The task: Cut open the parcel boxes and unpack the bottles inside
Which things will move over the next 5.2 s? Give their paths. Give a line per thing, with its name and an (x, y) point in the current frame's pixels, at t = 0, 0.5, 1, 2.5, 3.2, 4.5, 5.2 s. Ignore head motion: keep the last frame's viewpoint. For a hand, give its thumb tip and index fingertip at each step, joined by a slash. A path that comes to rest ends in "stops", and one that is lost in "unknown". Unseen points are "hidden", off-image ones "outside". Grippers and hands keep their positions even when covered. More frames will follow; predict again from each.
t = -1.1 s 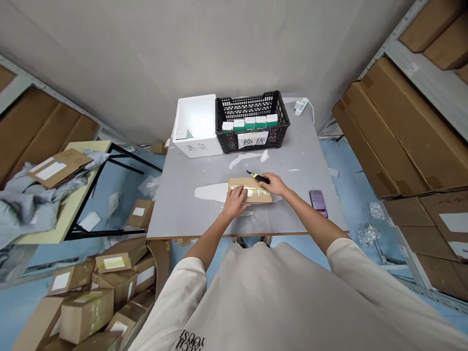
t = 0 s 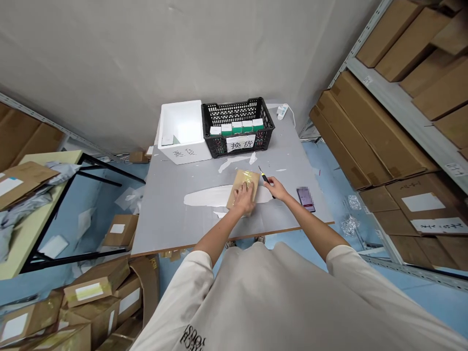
small taped cardboard parcel box: (244, 191) (233, 192) stops
black and yellow utility knife: (266, 180) (262, 199) (265, 188) (269, 201) (267, 197) (262, 193) (279, 183)
left hand: (254, 203)/(253, 183) (245, 204)/(249, 191) (245, 206)/(249, 194) (246, 205)/(248, 192) (244, 193)/(243, 182) stops
right hand: (265, 183)/(266, 182) (258, 195)/(259, 198) (267, 190)/(264, 190) (269, 199)/(268, 201) (268, 201)/(265, 195) (263, 197)/(261, 191) (278, 187)/(276, 180)

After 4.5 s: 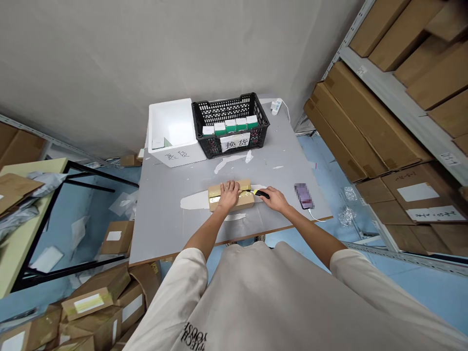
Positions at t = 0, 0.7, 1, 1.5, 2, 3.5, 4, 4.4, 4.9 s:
small taped cardboard parcel box: (231, 194) (231, 196) (231, 195) (232, 195) (241, 204) (240, 191) (237, 190) stops
black and yellow utility knife: (260, 193) (277, 181) (269, 186) (254, 188) (259, 182) (261, 176) (236, 189) (234, 189) (231, 188)
left hand: (240, 191)/(240, 184) (241, 192)/(240, 185) (240, 190)/(240, 185) (226, 211)/(220, 194) (226, 203)/(220, 193) (223, 204)/(228, 195) (224, 210)/(228, 196) stops
right hand: (262, 196)/(259, 191) (276, 186)/(274, 179) (271, 189)/(269, 183) (255, 193)/(254, 188) (257, 187)/(259, 184) (260, 180)/(260, 176) (235, 190)/(235, 191) (231, 190)/(232, 190) (228, 190)/(232, 191)

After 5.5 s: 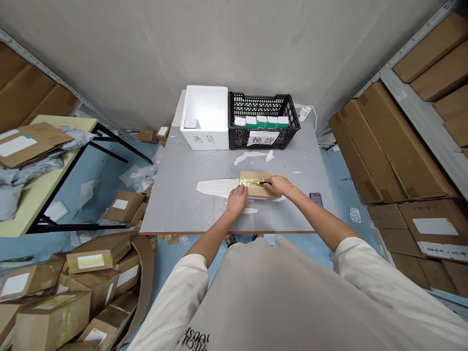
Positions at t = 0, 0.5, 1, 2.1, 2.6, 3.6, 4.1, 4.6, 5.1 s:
black and yellow utility knife: (265, 183) (291, 184) (308, 186) (290, 183) (298, 195) (293, 190) (290, 189) (301, 177) (272, 175)
left hand: (246, 196)/(249, 186) (247, 194)/(250, 184) (257, 196)/(261, 186) (270, 197)/(274, 186) (271, 196)/(274, 185) (272, 183)/(274, 174) (272, 183)/(272, 176) (273, 185)/(272, 176) (260, 199)/(260, 185)
right hand: (265, 184)/(267, 187) (289, 186)/(289, 188) (310, 186)/(310, 191) (294, 185)/(290, 186) (300, 197)/(298, 200) (295, 194)/(291, 187) (293, 192)/(290, 185) (303, 182)/(302, 175) (274, 180)/(272, 176)

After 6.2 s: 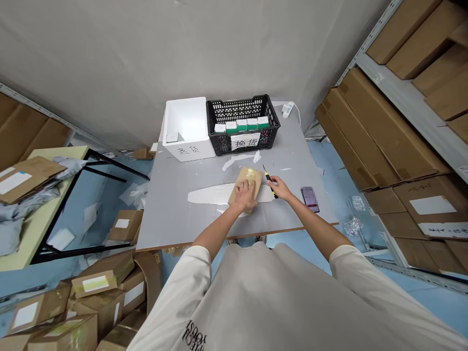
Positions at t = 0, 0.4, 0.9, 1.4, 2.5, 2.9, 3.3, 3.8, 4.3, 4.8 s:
black and yellow utility knife: (270, 181) (267, 190) (272, 189) (267, 187) (272, 195) (271, 195) (271, 196) (270, 194) (269, 193) (283, 182)
left hand: (254, 203)/(254, 182) (248, 200)/(253, 184) (249, 203)/(253, 191) (250, 203)/(252, 192) (246, 192)/(249, 181) (247, 189)/(249, 182) (249, 191)/(253, 180) (249, 192)/(252, 183) stops
right hand: (268, 182)/(269, 181) (262, 185)/(264, 187) (273, 192)/(271, 192) (270, 189)/(268, 191) (273, 199)/(271, 194) (273, 199)/(270, 193) (272, 200)/(269, 194) (271, 199)/(268, 192) (272, 196)/(269, 190) (284, 187)/(284, 183)

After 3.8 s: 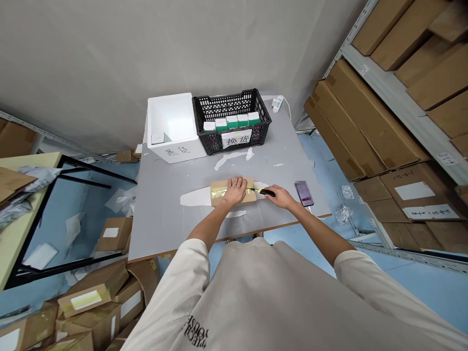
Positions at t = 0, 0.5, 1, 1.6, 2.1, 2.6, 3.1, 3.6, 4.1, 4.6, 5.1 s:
black and yellow utility knife: (265, 192) (265, 190) (277, 179) (276, 184) (275, 189) stops
left hand: (244, 191)/(247, 181) (244, 191)/(246, 183) (244, 192)/(246, 184) (226, 200)/(225, 191) (222, 200)/(212, 189) (221, 202)/(207, 190) (221, 203)/(217, 200) (223, 216)/(233, 203) (220, 215)/(211, 191) (221, 215)/(216, 185) (221, 214)/(215, 185)
right hand: (267, 196)/(263, 190) (267, 194)/(264, 187) (279, 184)/(279, 179) (274, 190)/(279, 185) (252, 191)/(249, 181) (249, 177)/(251, 174) (245, 181)/(243, 178) (239, 192)/(242, 176) (242, 191)/(242, 176) (263, 187)/(265, 173) (234, 192)/(229, 190)

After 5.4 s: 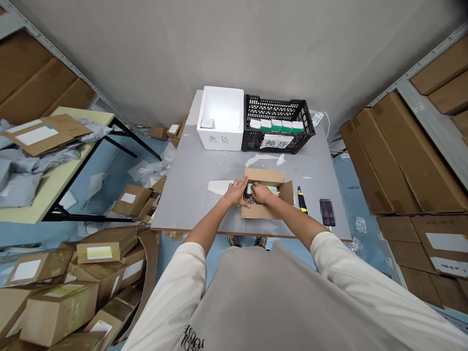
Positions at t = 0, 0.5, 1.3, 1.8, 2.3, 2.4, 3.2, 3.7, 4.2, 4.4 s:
small taped cardboard parcel box: (264, 194) (262, 193) (265, 195) (266, 195) (270, 193) (271, 193) (255, 180) (217, 165) (213, 165) (213, 165)
green and white product carton: (266, 190) (261, 192) (298, 166) (307, 198) (298, 204) (300, 204) (295, 202) stops
left hand: (250, 207)/(249, 179) (250, 207)/(248, 178) (250, 207)/(250, 178) (250, 207)/(251, 181) (262, 207)/(260, 197) (268, 210)/(264, 201) (253, 197)/(258, 196) (214, 184)/(221, 181) (240, 187)/(242, 177) (258, 189)/(262, 183)
right hand: (252, 194)/(252, 191) (253, 201)/(253, 190) (299, 170)/(306, 161) (304, 192)/(312, 190) (293, 194)/(300, 193) (295, 192)/(298, 191) (273, 195)/(271, 182) (236, 178)/(235, 168) (252, 177)/(250, 174) (274, 184)/(271, 181)

